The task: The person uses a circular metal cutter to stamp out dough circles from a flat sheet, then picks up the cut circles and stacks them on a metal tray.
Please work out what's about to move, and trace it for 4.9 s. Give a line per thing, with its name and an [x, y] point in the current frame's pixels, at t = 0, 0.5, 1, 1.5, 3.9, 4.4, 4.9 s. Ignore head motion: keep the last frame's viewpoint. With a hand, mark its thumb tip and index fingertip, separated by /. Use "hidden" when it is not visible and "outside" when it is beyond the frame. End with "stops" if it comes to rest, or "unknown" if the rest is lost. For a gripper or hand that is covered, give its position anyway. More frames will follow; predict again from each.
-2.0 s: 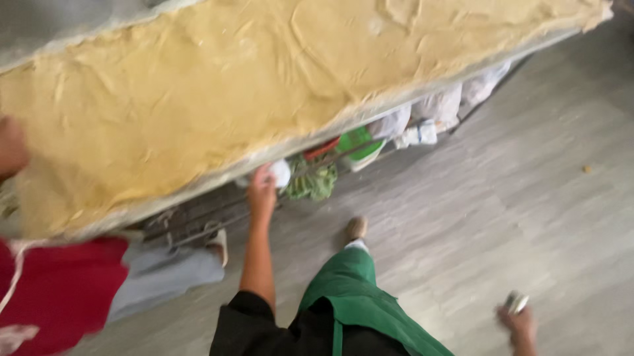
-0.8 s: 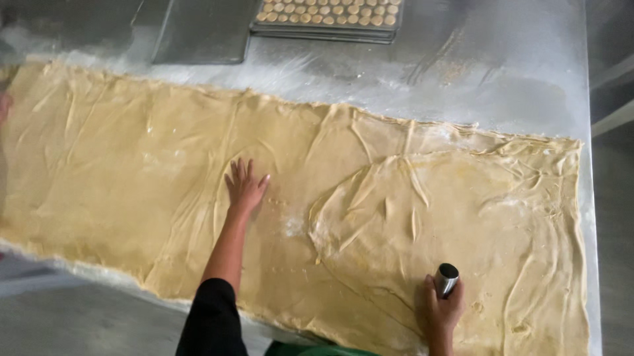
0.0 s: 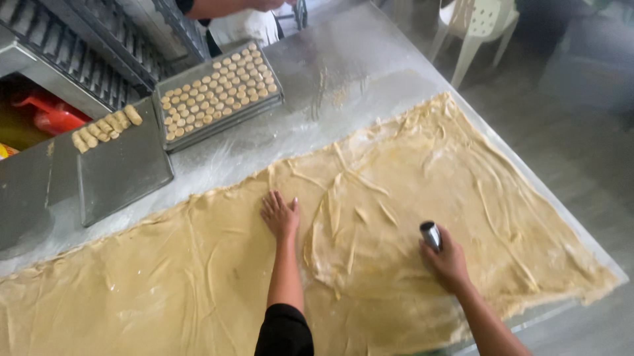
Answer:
cylindrical metal dough cutter: [432, 236] [423, 205] [419, 192] [422, 200] hidden hidden hidden
empty metal baking tray: hidden hidden hidden hidden [214, 113] [216, 104] [234, 117]
left hand: [295, 199]/[274, 189] [292, 211]/[276, 199] [291, 212]/[274, 202] [292, 215]/[275, 204] [279, 113]/[264, 106] [278, 115]/[263, 108] [249, 144]/[245, 153]
right hand: [422, 243]/[432, 227] [413, 212]/[418, 201] [411, 199]/[413, 189] [412, 208]/[416, 196] unknown

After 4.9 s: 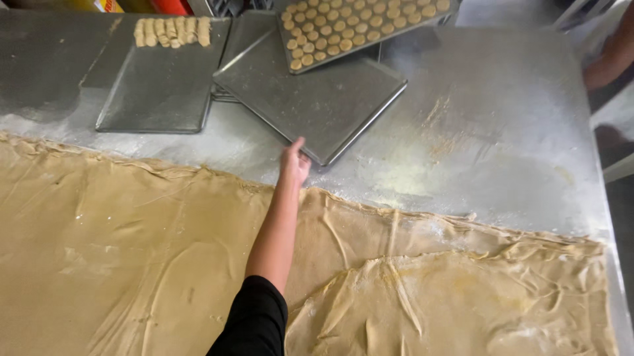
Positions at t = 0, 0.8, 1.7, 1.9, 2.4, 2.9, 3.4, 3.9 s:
empty metal baking tray: [310, 91] [303, 243] [165, 298] stops
left hand: [303, 139]/[294, 143] outside/[227, 328] outside outside outside outside outside outside
right hand: [398, 336]/[416, 331] outside outside outside outside outside outside outside

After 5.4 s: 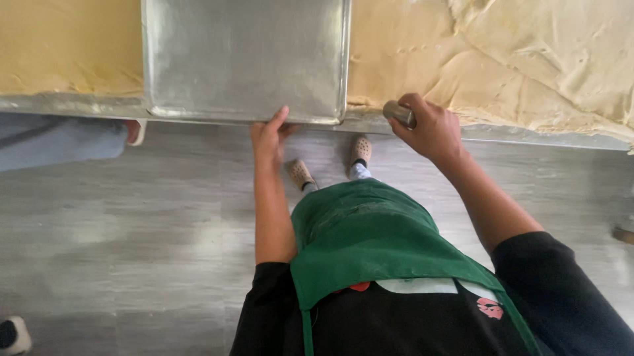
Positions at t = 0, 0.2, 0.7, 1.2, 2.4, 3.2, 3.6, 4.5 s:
cylindrical metal dough cutter: [399, 113] [395, 114] [394, 124] [384, 124] [567, 32] [433, 59] [382, 11] outside
empty metal baking tray: [247, 40] [224, 7] stops
stack of dough circles: hidden hidden hidden hidden [367, 85] [361, 79] [343, 3] [282, 41]
left hand: [283, 110]/[285, 114] [290, 141]/[295, 157] [299, 182]/[307, 193] [370, 165]/[372, 152] [351, 73]/[363, 67] [360, 62]/[361, 42] outside [293, 39]/[280, 15]
right hand: [392, 121]/[403, 102] [389, 121]/[399, 102] [389, 128]/[398, 113] [377, 135]/[381, 114] [572, 38]/[561, 31] [424, 18]/[422, 21] [360, 17]/outside outside

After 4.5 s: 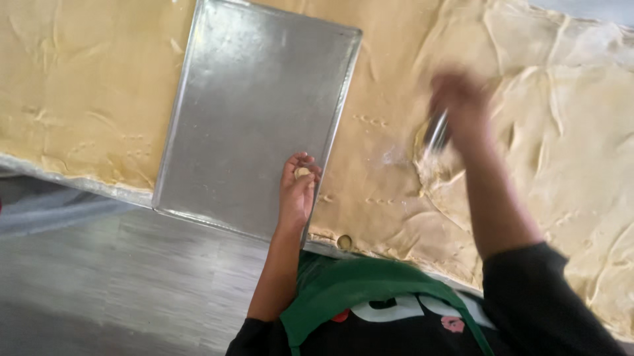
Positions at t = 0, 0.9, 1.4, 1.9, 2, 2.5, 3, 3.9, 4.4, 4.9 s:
cylindrical metal dough cutter: [439, 129] [436, 254] [441, 278] [441, 278] [441, 278] [441, 277] hidden hidden hidden [470, 257]
stack of dough circles: [303, 174] hidden hidden hidden hidden hidden [387, 225] [398, 225] [394, 245] [331, 244]
left hand: [312, 175]/[305, 154] [340, 244]/[344, 239] [368, 232]/[369, 230] [394, 226]/[393, 224] [401, 226]/[405, 220] [363, 208]/[370, 201] [386, 213]/[386, 207] [408, 222]/[406, 217] [388, 220]/[401, 213] [331, 244]/[332, 223]
right hand: [433, 93]/[441, 79] [435, 225]/[436, 212] [444, 249]/[444, 237] [441, 234]/[445, 221] [461, 239]/[464, 225] [453, 248]/[456, 233] [422, 257]/[424, 236] [419, 233]/[422, 224] [403, 252]/[407, 237] [498, 237]/[468, 235]

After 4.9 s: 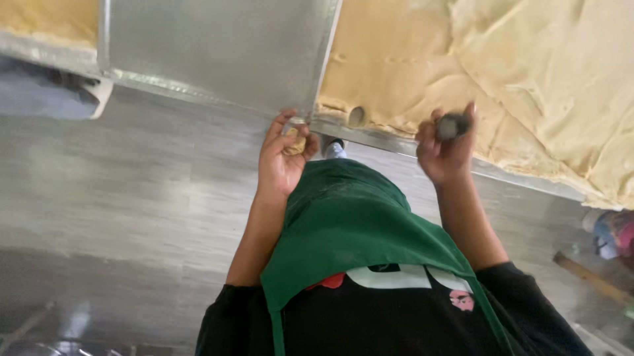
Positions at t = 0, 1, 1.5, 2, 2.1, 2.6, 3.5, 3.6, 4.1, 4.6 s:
cylindrical metal dough cutter: [451, 127] [382, 103] [378, 106] [380, 102] [371, 96] [371, 106] [393, 120] [396, 121] [413, 132] [460, 68]
stack of dough circles: [294, 138] [309, 163] [327, 165] [366, 162] [373, 156] [365, 155] [313, 114] [312, 119] [348, 133] [318, 117]
left hand: [295, 137]/[294, 114] [304, 145]/[316, 143] [324, 142]/[335, 140] [371, 144]/[378, 129] [373, 137]/[376, 119] [356, 128]/[366, 115] [308, 103]/[315, 88] [310, 107]/[315, 91] [344, 112]/[357, 112] [317, 104]/[326, 87]
right hand: [483, 96]/[448, 103] [370, 104]/[386, 92] [370, 111]/[379, 95] [363, 95]/[379, 89] [359, 102]/[373, 85] [383, 94]/[381, 102] [364, 110]/[358, 97] [357, 111]/[355, 100] [375, 120]/[373, 113] [481, 45]/[450, 53]

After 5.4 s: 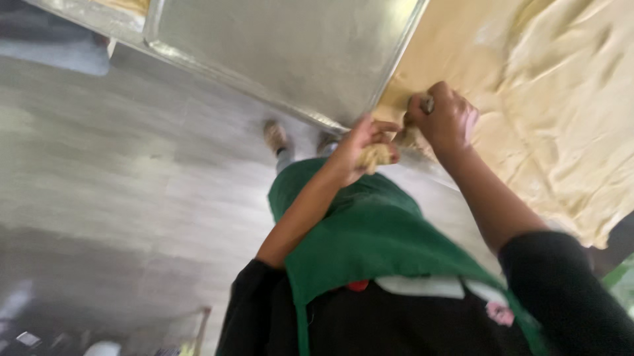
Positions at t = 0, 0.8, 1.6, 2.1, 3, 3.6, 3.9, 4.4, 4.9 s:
cylindrical metal dough cutter: [424, 105] [427, 100] [498, 81] [568, 64] [413, 117] [327, 79] [262, 19] [379, 102] [417, 84]
stack of dough circles: [374, 156] hidden [374, 126] [377, 111] [360, 102] [268, 96] [218, 127] [288, 110] [325, 92]
single dough circle: hidden hidden hidden [304, 86] outside outside outside hidden hidden
left hand: [369, 119]/[396, 127] [409, 125]/[416, 108] [377, 102]/[397, 78] [368, 91]/[389, 80] [342, 86]/[363, 69] [241, 85]/[264, 57] [186, 120]/[209, 87] [255, 95]/[288, 72] [294, 72]/[330, 57]
right hand: [412, 94]/[429, 92] [449, 77]/[435, 90] [533, 58]/[519, 62] [569, 50]/[575, 43] [379, 121]/[382, 99] [286, 55]/[283, 38] outside [389, 61]/[389, 30] [415, 85]/[428, 75]

